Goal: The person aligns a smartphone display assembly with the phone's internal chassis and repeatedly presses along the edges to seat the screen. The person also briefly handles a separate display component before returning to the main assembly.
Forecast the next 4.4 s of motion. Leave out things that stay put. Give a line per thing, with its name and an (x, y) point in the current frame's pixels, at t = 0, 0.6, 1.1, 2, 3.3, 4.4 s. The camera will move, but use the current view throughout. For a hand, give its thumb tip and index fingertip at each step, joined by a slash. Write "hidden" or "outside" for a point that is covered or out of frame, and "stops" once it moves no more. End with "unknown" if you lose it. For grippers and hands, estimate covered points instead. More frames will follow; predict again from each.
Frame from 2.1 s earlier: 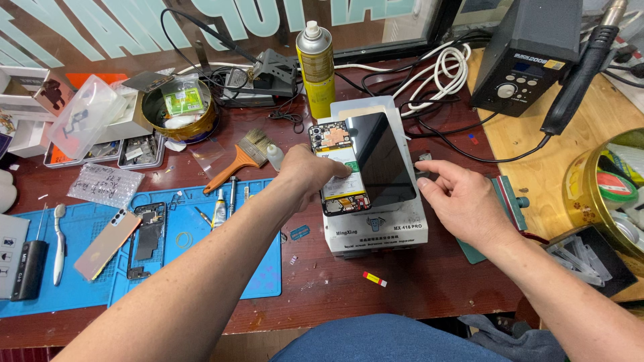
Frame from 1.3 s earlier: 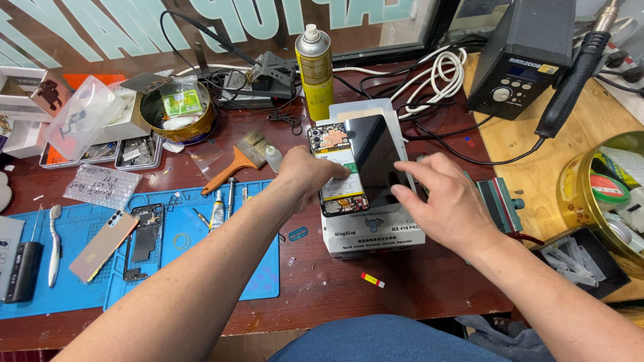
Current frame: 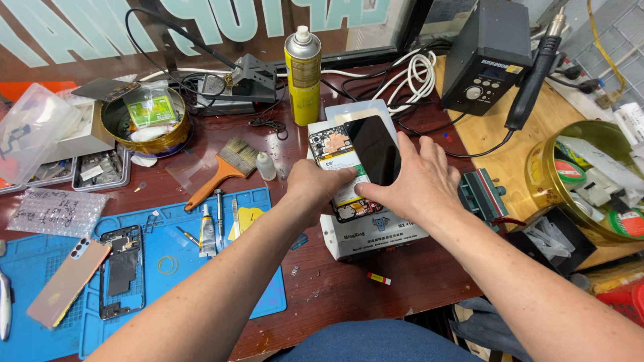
right hand: (360, 195)/(402, 133) (409, 180)/(410, 151) (407, 191)/(406, 162) (410, 135)/(402, 115) (422, 146)/(416, 143) (394, 135)/(386, 117)

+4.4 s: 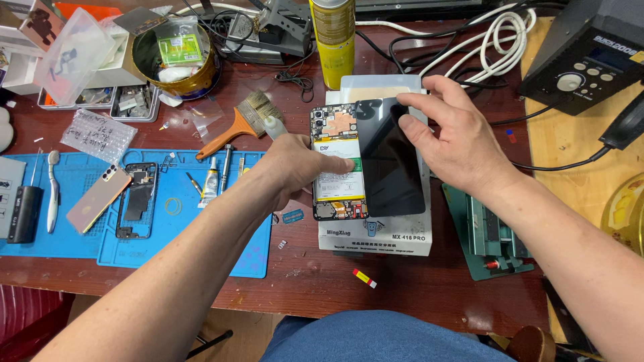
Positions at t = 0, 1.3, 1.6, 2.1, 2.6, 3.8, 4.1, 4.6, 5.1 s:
open phone chassis with battery: (338, 162) (340, 162) (340, 163) (339, 161) (328, 161) (303, 163) (298, 161) (299, 152) (304, 151)
black phone display panel: (389, 157) (391, 158) (392, 159) (389, 157) (387, 146) (361, 152) (356, 146) (355, 128) (360, 127)
left hand: (350, 170)/(341, 162) (352, 170)/(340, 164) (351, 172)/(340, 165) (353, 158)/(346, 151) (340, 158)/(346, 148) (320, 149)/(331, 139) (315, 147)/(329, 135) (312, 131)/(328, 122) (316, 128)/(335, 124)
right hand: (405, 125)/(403, 98) (451, 137)/(479, 85) (442, 153)/(444, 137) (405, 180)/(415, 152) (420, 164)/(419, 147) (377, 89)/(357, 53) (387, 111)/(376, 100) (382, 195)/(363, 126) (400, 123)/(367, 137)

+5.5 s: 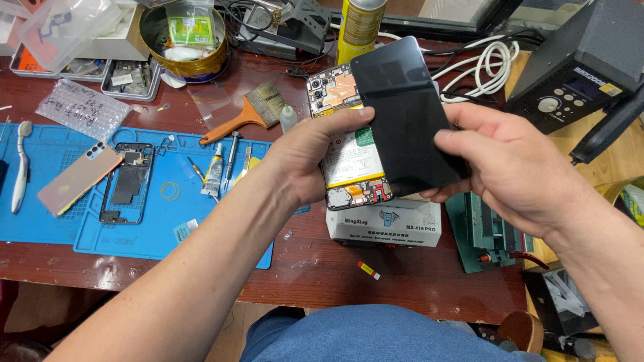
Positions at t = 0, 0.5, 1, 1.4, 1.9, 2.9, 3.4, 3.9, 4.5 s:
open phone chassis with battery: (348, 136) (340, 97) (347, 116) (350, 131) (347, 150) stops
black phone display panel: (410, 118) (410, 84) (412, 98) (409, 121) (397, 151) (391, 155) stops
left hand: (369, 113)/(378, 114) (372, 87)/(369, 74) (373, 97)/(375, 93) (377, 113)/(378, 110) (373, 140)/(369, 138) (353, 120)/(368, 127) (314, 113)/(352, 120) (326, 129)/(347, 123) (323, 132)/(347, 127)
right hand: (445, 137)/(416, 132) (472, 109)/(426, 124) (441, 158)/(425, 133) (435, 153)/(425, 127) (421, 169)/(419, 154) (376, 162)/(390, 125) (366, 150)/(380, 110) (344, 170)/(352, 119) (344, 172)/(352, 121)

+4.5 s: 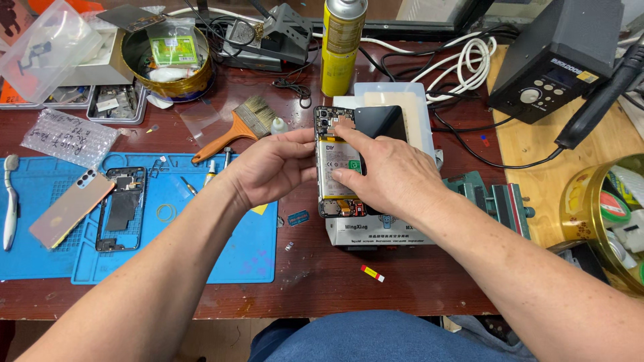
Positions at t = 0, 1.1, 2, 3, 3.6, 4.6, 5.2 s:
open phone chassis with battery: (340, 161) (340, 162) (339, 160) (341, 159) (343, 159) (357, 149) (359, 151)
black phone display panel: (384, 160) (383, 161) (385, 159) (390, 158) (393, 160) (405, 148) (406, 148)
left hand: (313, 141)/(336, 134) (313, 142)/(334, 135) (316, 142)/(333, 132) (321, 139)/(341, 131) (321, 138)/(341, 134) (368, 126)/(352, 124) (369, 150)/(351, 134)
right hand: (337, 178)/(340, 128) (337, 179)/(339, 127) (394, 142)/(400, 119) (423, 186)/(426, 188) (418, 206)/(421, 190) (429, 192)/(431, 174) (458, 167)/(444, 154)

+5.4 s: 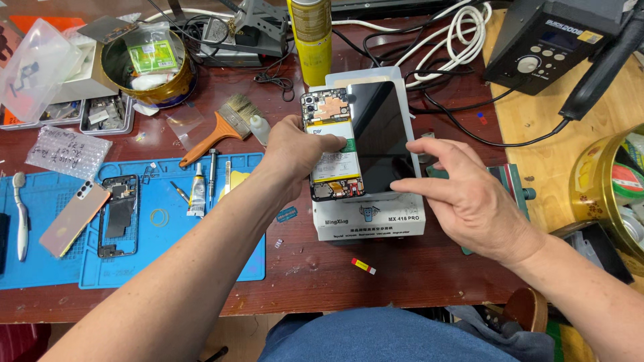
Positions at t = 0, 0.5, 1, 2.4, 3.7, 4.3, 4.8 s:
right hand: (430, 196)/(398, 188) (430, 134)/(421, 107) (400, 96)/(400, 65) (390, 110)/(389, 80) (397, 183)/(404, 103) (407, 161)/(404, 130) (403, 110)/(396, 88)

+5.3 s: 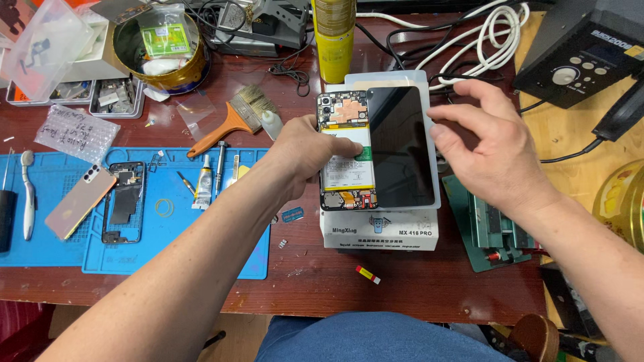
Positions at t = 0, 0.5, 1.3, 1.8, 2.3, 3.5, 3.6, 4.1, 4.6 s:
left hand: (358, 149)/(348, 134) (358, 149)/(349, 134) (358, 149)/(349, 134) (357, 149)/(348, 134) (355, 145)/(348, 133) (318, 130)/(334, 122) stops
right hand: (433, 132)/(432, 113) (414, 158)/(420, 110) (422, 127)/(430, 93) (420, 159)/(437, 103) (393, 157)/(406, 116) (349, 154)/(339, 107) (349, 155)/(339, 109) (359, 147)/(360, 108) (456, 147)/(460, 130)

